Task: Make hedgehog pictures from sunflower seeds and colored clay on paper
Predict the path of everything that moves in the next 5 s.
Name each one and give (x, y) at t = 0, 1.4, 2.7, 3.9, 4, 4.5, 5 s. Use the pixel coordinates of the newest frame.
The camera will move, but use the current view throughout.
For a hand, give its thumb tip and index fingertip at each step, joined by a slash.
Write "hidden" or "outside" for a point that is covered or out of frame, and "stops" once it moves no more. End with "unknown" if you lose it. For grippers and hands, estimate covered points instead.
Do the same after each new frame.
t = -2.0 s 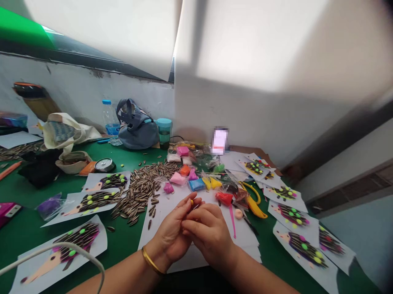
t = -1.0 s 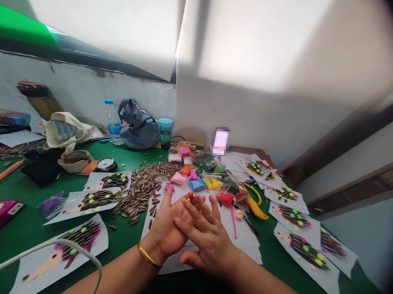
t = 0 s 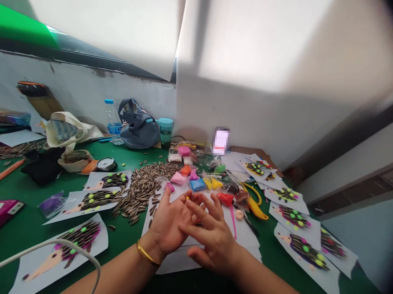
small yellow clay ball: hidden (187, 228) (207, 218) stops
left hand: (175, 187)/(192, 191) (180, 190)/(196, 196) (167, 186)/(176, 189) stops
right hand: (184, 253)/(178, 222) (194, 226)/(189, 226) (211, 219)/(207, 217) (211, 219)/(210, 219) (211, 219)/(209, 219) stops

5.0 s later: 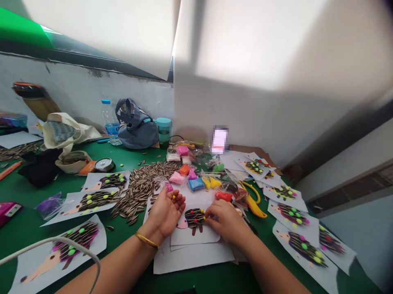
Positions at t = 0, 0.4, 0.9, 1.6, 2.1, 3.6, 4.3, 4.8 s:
small yellow clay ball: (174, 197) (174, 196) (183, 201) (201, 210) (182, 218) hidden (182, 233) (215, 198)
left hand: (168, 187)/(177, 191) (171, 187)/(177, 190) (180, 190)/(180, 191) (201, 204)/(203, 215) (173, 188)/(197, 189) (174, 187)/(198, 189) (177, 190)/(202, 194) (167, 181)/(177, 181)
right hand: (207, 220)/(205, 219) (208, 218)/(206, 217) (209, 218)/(206, 218) (204, 213)/(199, 206) (186, 236)/(180, 220) (182, 258)/(178, 224) (187, 234)/(181, 229) (216, 202)/(215, 201)

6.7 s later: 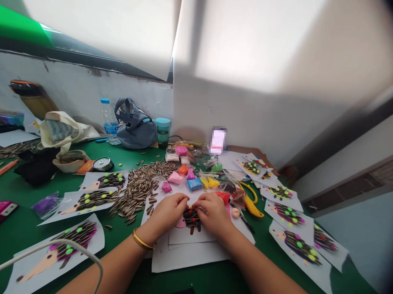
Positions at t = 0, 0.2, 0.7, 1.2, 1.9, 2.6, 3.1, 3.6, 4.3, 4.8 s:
pink plastic sculpting tool: (228, 211) (228, 211) (228, 211) (228, 211) hidden hidden hidden hidden (229, 224) (227, 221)
left hand: (187, 200)/(191, 203) (187, 200)/(190, 204) (182, 197)/(186, 196) (179, 207)/(180, 203) (178, 208)/(179, 206) (178, 209)/(178, 206) (180, 206)/(182, 205) (183, 202)/(189, 202) (178, 201)/(185, 197) (180, 206)/(192, 205)
right hand: (197, 207)/(192, 207) (195, 209)/(189, 209) (214, 199)/(207, 196) (216, 232)/(209, 216) (212, 221)/(211, 206) (212, 226)/(210, 206) (212, 223)/(207, 205) (209, 206)/(200, 191) (232, 223)/(228, 211) (241, 229)/(235, 226)

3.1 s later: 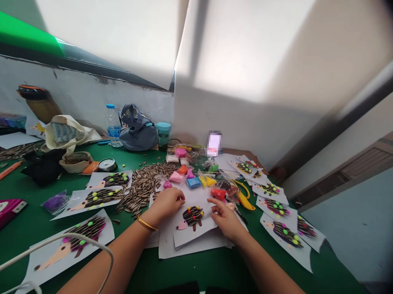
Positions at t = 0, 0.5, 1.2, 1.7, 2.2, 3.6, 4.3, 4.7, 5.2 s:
pink plastic sculpting tool: hidden hidden (225, 211) (225, 210) (209, 213) (216, 222) (216, 223) (216, 223) (224, 217)
left hand: (182, 202)/(183, 201) (184, 198)/(189, 198) (179, 198)/(185, 194) (182, 201)/(192, 200) (178, 203)/(183, 203) (185, 232)/(188, 196) (185, 232)/(188, 196) unknown
right hand: (211, 215)/(206, 200) (208, 201)/(199, 188) (228, 215)/(224, 205) (236, 220)/(231, 218) (217, 218)/(214, 215) (210, 222)/(207, 224) (211, 221)/(207, 224) (211, 221)/(207, 225) (219, 215)/(215, 216)

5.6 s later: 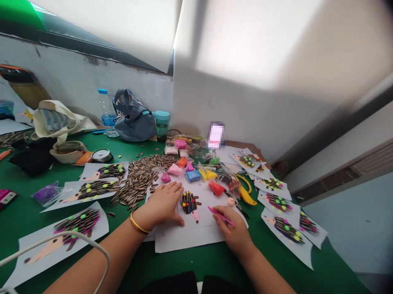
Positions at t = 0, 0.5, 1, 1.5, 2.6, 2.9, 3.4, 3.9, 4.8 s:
pink plastic sculpting tool: (220, 216) (214, 223) (213, 224) (210, 225) (210, 227) (211, 228) (209, 225) (221, 220) (218, 208)
left hand: (182, 226)/(186, 190) (183, 226)/(186, 190) (183, 226)/(186, 190) (182, 226)/(186, 189) (182, 225)/(186, 190) (182, 225)/(186, 190) (182, 225)/(187, 190) (183, 222)/(187, 192) (177, 186)/(185, 184)
right hand: (216, 214)/(211, 211) (210, 222)/(204, 223) (210, 222)/(204, 223) (210, 224)/(202, 225) (211, 227)/(202, 228) (213, 228)/(204, 227) (212, 226)/(203, 226) (223, 215)/(212, 205) (211, 186)/(214, 184)

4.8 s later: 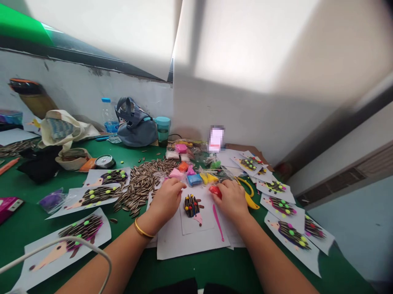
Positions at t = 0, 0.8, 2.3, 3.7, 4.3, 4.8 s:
bag of red clay: (216, 191) (205, 199) (206, 208) (217, 189) stops
tiny piece of red clay: hidden hidden hidden (202, 204) (202, 205) (207, 214)
left hand: (178, 190)/(186, 189) (199, 200)/(203, 199) (198, 201)/(197, 206) (205, 203)/(204, 211) (207, 205)/(201, 211) (191, 193)/(190, 199)
right hand: (212, 191)/(215, 188) (205, 204)/(203, 196) (204, 208)/(200, 205) (205, 206)/(202, 205) (206, 206)/(203, 207) (211, 213)/(208, 216)

